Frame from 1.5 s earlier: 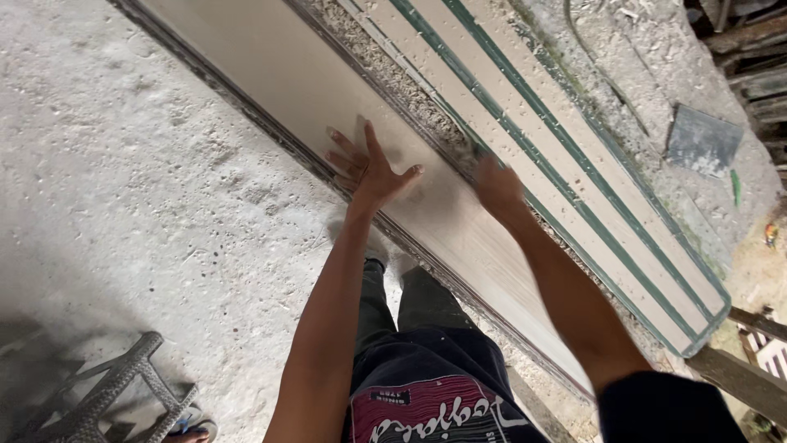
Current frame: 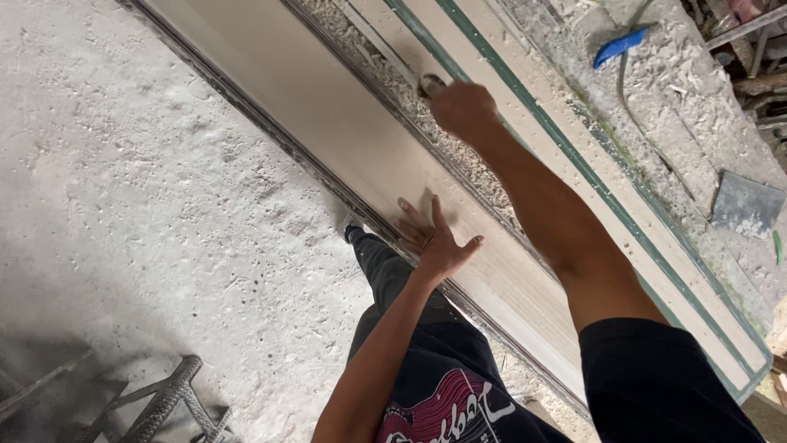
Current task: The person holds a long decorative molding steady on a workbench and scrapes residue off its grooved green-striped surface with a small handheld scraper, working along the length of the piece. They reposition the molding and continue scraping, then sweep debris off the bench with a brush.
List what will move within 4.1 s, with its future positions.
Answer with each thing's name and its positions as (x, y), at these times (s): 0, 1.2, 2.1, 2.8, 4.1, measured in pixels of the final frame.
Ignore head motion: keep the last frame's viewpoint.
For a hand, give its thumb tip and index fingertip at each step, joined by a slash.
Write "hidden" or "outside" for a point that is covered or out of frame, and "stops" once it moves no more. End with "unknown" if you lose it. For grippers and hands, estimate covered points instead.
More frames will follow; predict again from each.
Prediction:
small handheld scraper with reddish handle: (434, 86) (498, 177) (380, 51) outside outside
left hand: (479, 240)/(428, 199) (369, 139)/(310, 92) (268, 41)/outside (272, 50)/(201, 6) (287, 61)/(221, 14)
right hand: (434, 99)/(437, 91) (498, 195)/(481, 168) (376, 71)/(375, 60) (329, 4)/outside outside

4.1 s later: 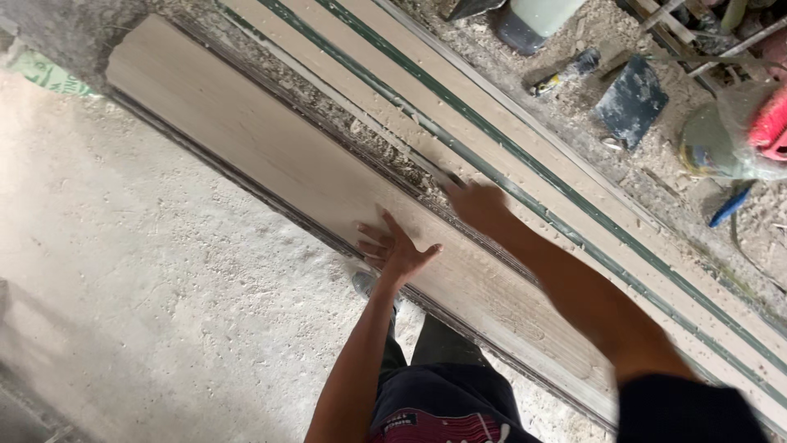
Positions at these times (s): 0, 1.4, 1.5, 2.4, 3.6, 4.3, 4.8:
small handheld scraper with reddish handle: (455, 182) (473, 196) (425, 161) (340, 86) (345, 97) (286, 62) (241, 25)
left hand: (444, 245)/(381, 211) (445, 248)/(387, 211) (446, 248)/(388, 210) (253, 111)/(189, 85) (272, 130)/(206, 97) (277, 140)/(213, 101) (278, 144)/(216, 109)
right hand: (452, 191)/(433, 168) (478, 204)/(441, 192) (412, 173)/(409, 153) (332, 102)/(335, 82) (344, 109)/(348, 96) (292, 76)/(274, 50) (229, 38)/(232, 30)

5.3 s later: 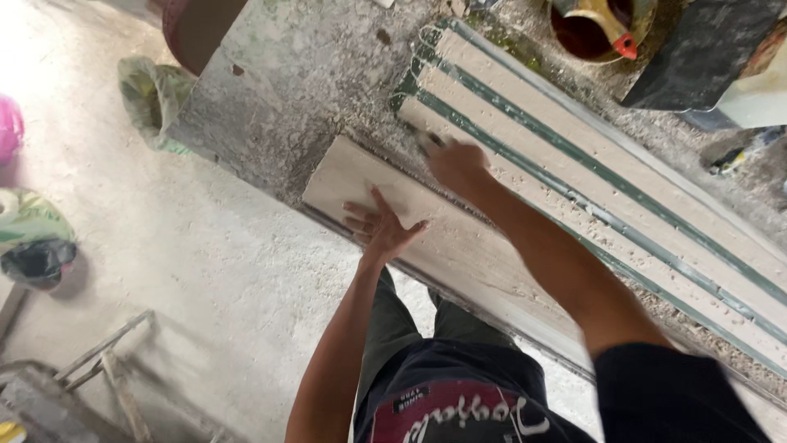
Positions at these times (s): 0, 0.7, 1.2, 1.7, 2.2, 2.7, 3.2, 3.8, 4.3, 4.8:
small handheld scraper with reddish handle: (433, 140) (423, 140) (422, 148) (532, 242) (490, 362) (544, 431) outside outside outside outside
left hand: (430, 224)/(367, 190) (423, 228)/(363, 192) (423, 226)/(362, 192) (424, 238)/(372, 198) (403, 231)/(348, 193) (465, 274)/(454, 249) (646, 408)/(665, 396) (758, 440)/(779, 429) (750, 410)/(752, 395) (767, 412)/(757, 394)
right hand: (431, 158)/(420, 135) (416, 154)/(413, 128) (405, 158)/(401, 123) (522, 244)/(518, 232) (473, 354)/(470, 359) (529, 432)/(537, 425) outside outside outside outside

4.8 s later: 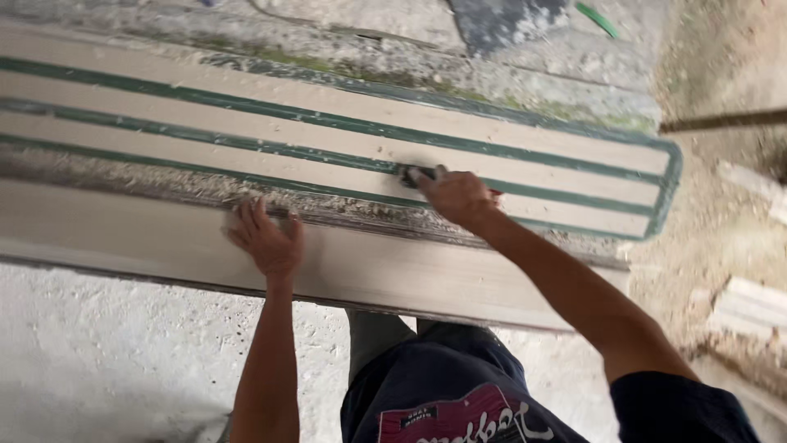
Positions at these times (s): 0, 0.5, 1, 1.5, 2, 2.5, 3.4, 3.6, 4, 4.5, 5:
small handheld scraper with reddish handle: (424, 176) (443, 170) (330, 139) (279, 130) (344, 142) (274, 130) (325, 136) (369, 140) (174, 105) (199, 120) (73, 85)
left hand: (292, 215)/(259, 198) (304, 207)/(267, 191) (304, 203)/(266, 187) (325, 205)/(283, 185) (145, 189)/(91, 194) (129, 181)/(77, 185) (139, 185)/(89, 186) (137, 181)/(84, 183) (155, 183)/(108, 185) (25, 172)/outside outside
right hand: (441, 187)/(414, 170) (446, 185)/(436, 165) (340, 150)/(327, 137) (287, 145)/(282, 131) (348, 159)/(336, 138) (277, 144)/(263, 126) (337, 150)/(312, 136) (392, 152)/(361, 150) (182, 124)/(178, 111) (203, 137)/(187, 114) (73, 98)/(84, 86)

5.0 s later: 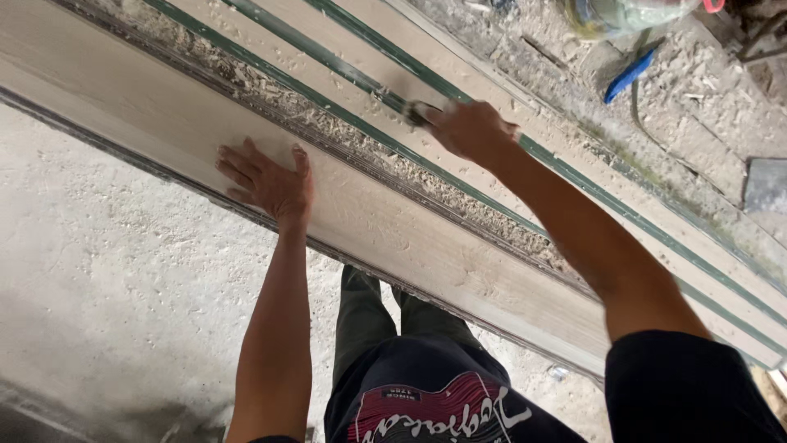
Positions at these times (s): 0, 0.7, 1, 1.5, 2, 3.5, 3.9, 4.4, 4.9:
small handheld scraper with reddish handle: (425, 113) (365, 67) (495, 160) (332, 50) (365, 74) outside (379, 81) outside outside
left hand: (296, 147)/(242, 141) (298, 149)/(246, 143) (306, 152)/(251, 143) (319, 156)/(262, 139) (166, 64)/(96, 60) (182, 74)/(125, 69) (180, 69)/(119, 62) (189, 79)/(134, 66) outside
right hand: (428, 128)/(424, 114) (375, 80)/(357, 59) (490, 178)/(482, 150) (343, 65)/(338, 56) (369, 84)/(352, 62) outside (381, 91)/(361, 67) outside outside

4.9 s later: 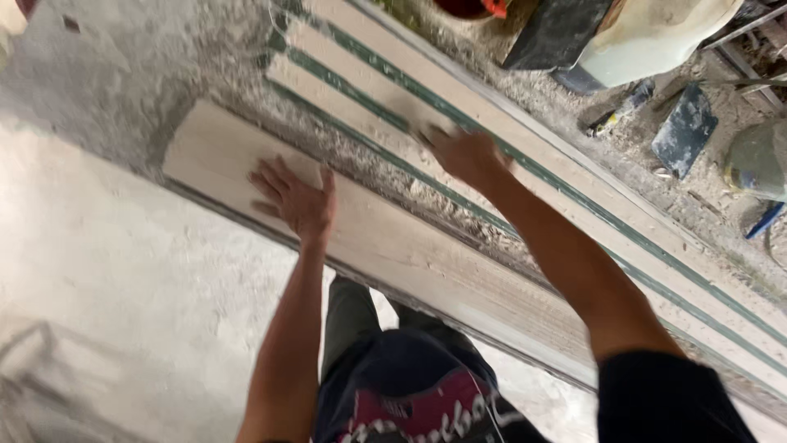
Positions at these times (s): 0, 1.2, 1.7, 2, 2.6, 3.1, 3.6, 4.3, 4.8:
small handheld scraper with reddish handle: (428, 137) (459, 153) (404, 115) (429, 130) (401, 116) (330, 66) (304, 53) (398, 88) (355, 59)
left hand: (327, 164)/(274, 154) (330, 165)/(280, 154) (333, 168)/(288, 158) (336, 167)/(291, 158) (337, 171)/(293, 161) (339, 171)/(291, 160) (334, 169)/(290, 159) (338, 179)/(291, 166) (340, 185)/(293, 173)
right hand: (458, 140)/(414, 126) (463, 164)/(443, 152) (439, 122)/(386, 117) (432, 144)/(419, 116) (405, 138)/(378, 115) (320, 77)/(320, 56) (311, 75)/(305, 53) (373, 83)/(380, 62) (343, 64)/(349, 49)

